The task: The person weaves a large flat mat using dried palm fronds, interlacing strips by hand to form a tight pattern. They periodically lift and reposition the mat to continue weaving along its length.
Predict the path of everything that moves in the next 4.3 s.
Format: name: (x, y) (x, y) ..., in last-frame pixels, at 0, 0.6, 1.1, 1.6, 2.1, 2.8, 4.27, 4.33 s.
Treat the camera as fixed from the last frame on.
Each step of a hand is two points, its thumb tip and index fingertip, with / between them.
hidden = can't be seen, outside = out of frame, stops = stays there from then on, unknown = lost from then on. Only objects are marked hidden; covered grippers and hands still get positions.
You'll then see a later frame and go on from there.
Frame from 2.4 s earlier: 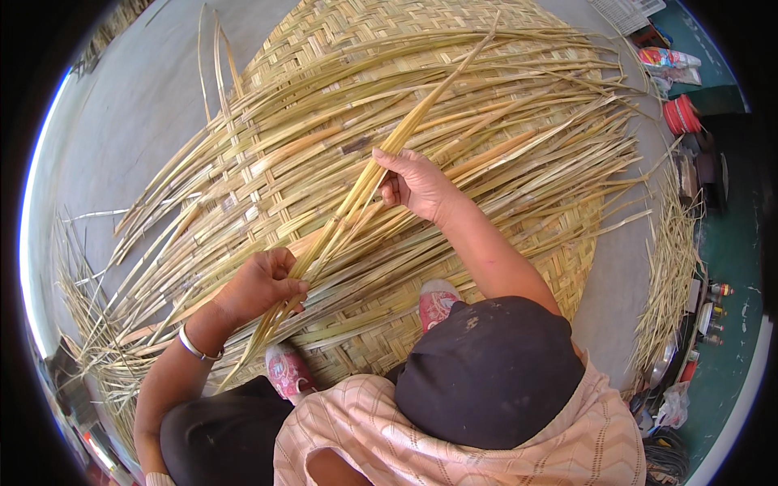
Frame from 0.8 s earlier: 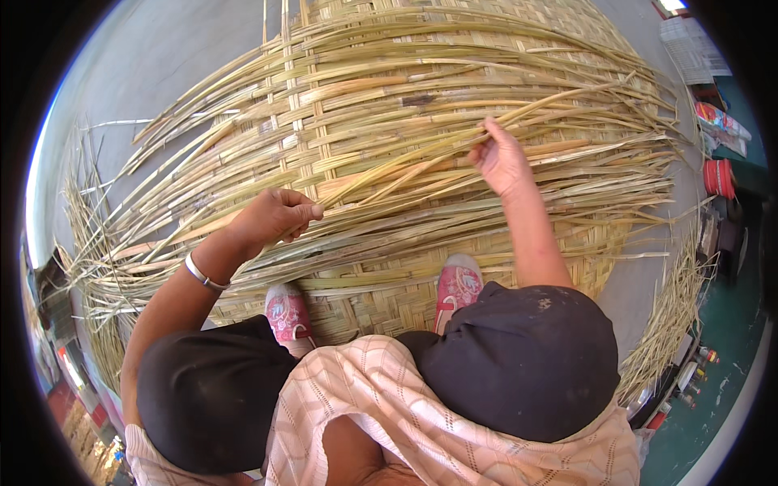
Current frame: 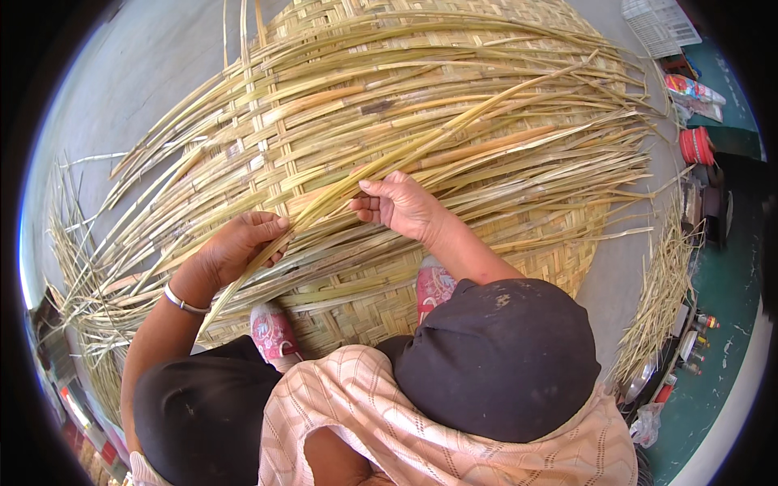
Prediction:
long flat yellow-green palm strip: (379, 168) (372, 182) (369, 182) (365, 181) (384, 156) (452, 96) (354, 44) (341, 43)
left hand: (288, 225)/(288, 235) (302, 233)/(301, 241) (300, 238)/(302, 240) (306, 237)/(298, 239) (295, 239)/(280, 252) (272, 228)/(266, 235) (282, 89)/(278, 93) (281, 83)/(280, 86)
right hand: (364, 181)/(354, 180) (347, 201)/(336, 196) (346, 202)/(333, 196) (345, 202)/(331, 202) (361, 159)/(350, 163) (434, 92)/(426, 96) (383, 45)/(395, 55) (351, 55)/(360, 57)

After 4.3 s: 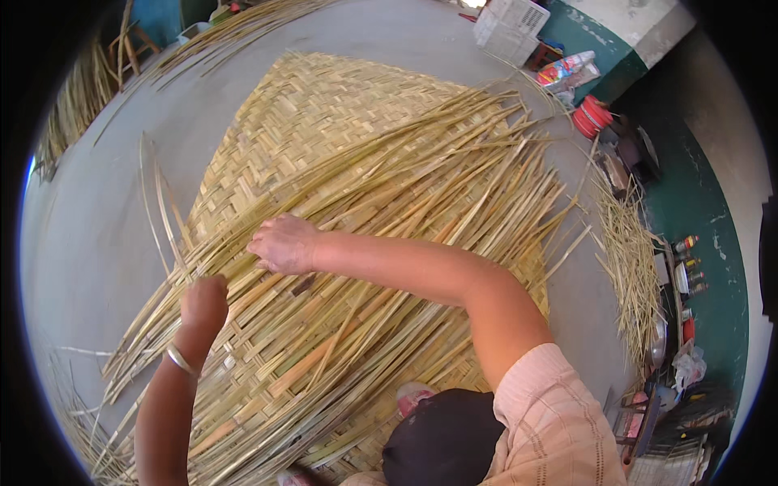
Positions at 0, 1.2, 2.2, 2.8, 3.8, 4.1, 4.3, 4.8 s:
long flat yellow-green palm strip: (252, 238) (236, 160) (198, 222) (178, 223) (172, 220) (175, 223) (175, 224) (188, 243)
narrow pale palm strip: (207, 353) (207, 353) (177, 290) (187, 295) (219, 324) stops
left hand: (220, 290)/(220, 291) (152, 250)/(138, 238) (149, 216)/(160, 215) (137, 223)/(139, 226) (128, 253)/(129, 256) (144, 249)/(145, 261) (173, 241)/(139, 233) (181, 255)/(148, 236)
right hand: (264, 249)/(272, 246) (233, 176)/(232, 181) (192, 226)/(187, 220) (190, 224)/(193, 225) (181, 213)/(188, 213) (184, 216)/(189, 214) (183, 217)/(188, 217) (198, 235)/(202, 233)

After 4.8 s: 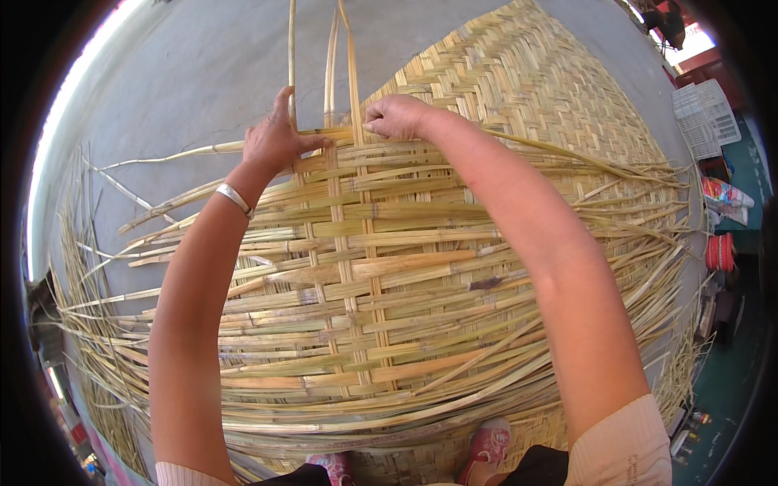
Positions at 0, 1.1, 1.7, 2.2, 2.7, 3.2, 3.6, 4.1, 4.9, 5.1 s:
long flat yellow-green palm strip: (346, 131) (349, 144) (344, 143) (332, 150) hidden hidden hidden hidden hidden hidden
bundle of long dried palm strips: (395, 424) (395, 424) (395, 424) (395, 424) (395, 424) (416, 435) (417, 436) (425, 438) (428, 438) (421, 424)
left hand: (331, 144)/(289, 93) (326, 153)/(291, 121) (310, 151)/(279, 139) (197, 135)/(166, 162) (337, 409)/(319, 365) (367, 457)/(368, 417) (366, 442)/(371, 412) (356, 432)/(371, 409) (355, 429)/(366, 416) (354, 430)/(364, 420)
right hand: (365, 130)/(370, 130) (378, 142)/(376, 140) (362, 162)/(349, 145) (370, 159)/(350, 139) (473, 336)/(456, 314) (473, 427)/(467, 396) (481, 422)/(469, 401) (493, 438)/(482, 428) (486, 434)/(474, 425) (487, 431)/(481, 416)

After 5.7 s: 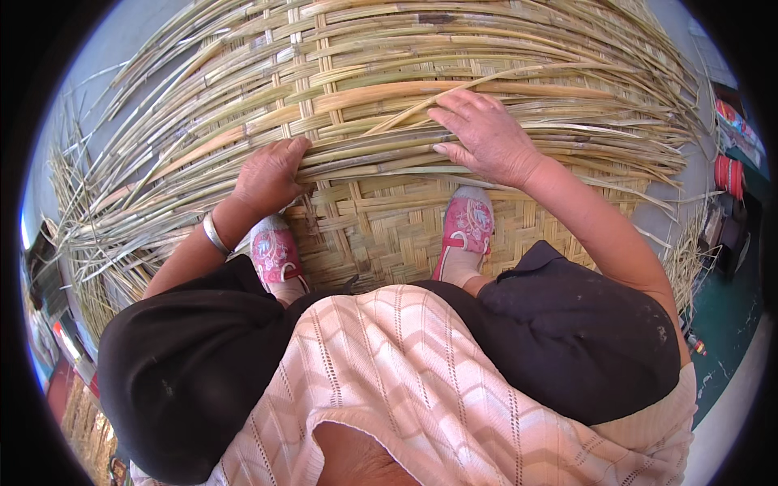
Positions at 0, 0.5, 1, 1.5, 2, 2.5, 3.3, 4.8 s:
bundle of long dried palm strips: (365, 158) (369, 164) (356, 194) (374, 252) (406, 227) (457, 231) (409, 236) (356, 241)
left hand: (296, 174)/(306, 146) (298, 177)/(308, 160) (230, 226)/(231, 202) (251, 265)/(248, 256) (255, 252)/(252, 242) (268, 238)/(265, 225) (257, 261)/(254, 242) (269, 262)/(270, 253)
right hand: (443, 144)/(436, 107) (435, 125)/(426, 94) (469, 98)/(478, 94) (474, 230)/(479, 235) (538, 155)/(552, 174) (587, 215)/(603, 229) (558, 192)/(562, 193) (514, 184)/(514, 178)

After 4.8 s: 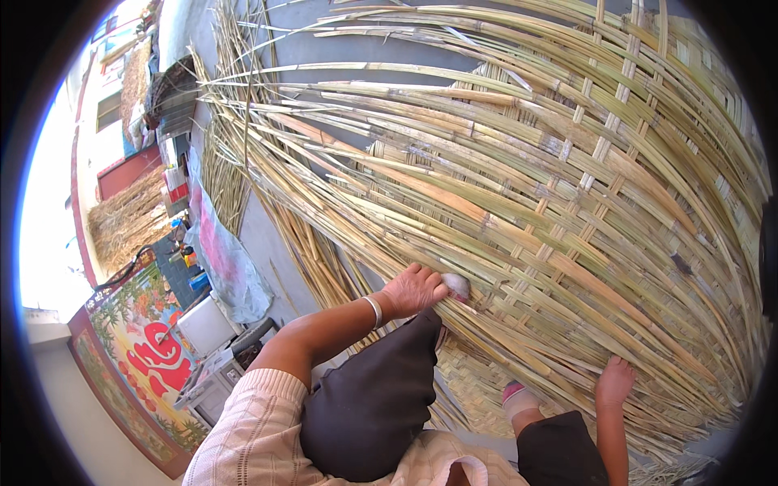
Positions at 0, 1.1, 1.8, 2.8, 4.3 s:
bundle of long dried palm strips: (498, 337) (490, 332) (466, 370) outside outside
left hand: (431, 295)/(436, 290) (420, 282)/(432, 277) (384, 328)/(393, 325) (241, 479)/(245, 481) (206, 473)/(209, 480)
right hand: (614, 365)/(618, 361) (580, 404)/(587, 396) outside outside outside

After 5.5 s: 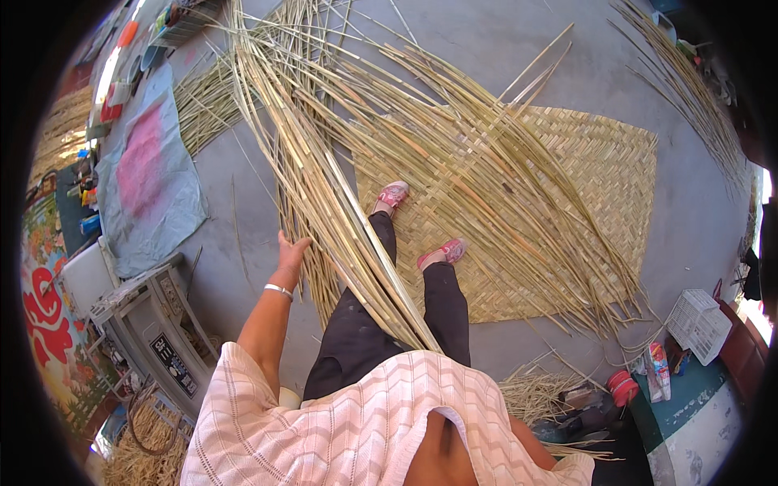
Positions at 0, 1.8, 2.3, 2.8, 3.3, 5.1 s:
bundle of long dried palm strips: (334, 219) (174, 425) (361, 312) (50, 201) hidden hidden
right hand: (464, 419)/(465, 397) (489, 388)/(476, 368) (592, 398)/(596, 374) (484, 393)/(459, 338) (547, 401)/(543, 378) unknown

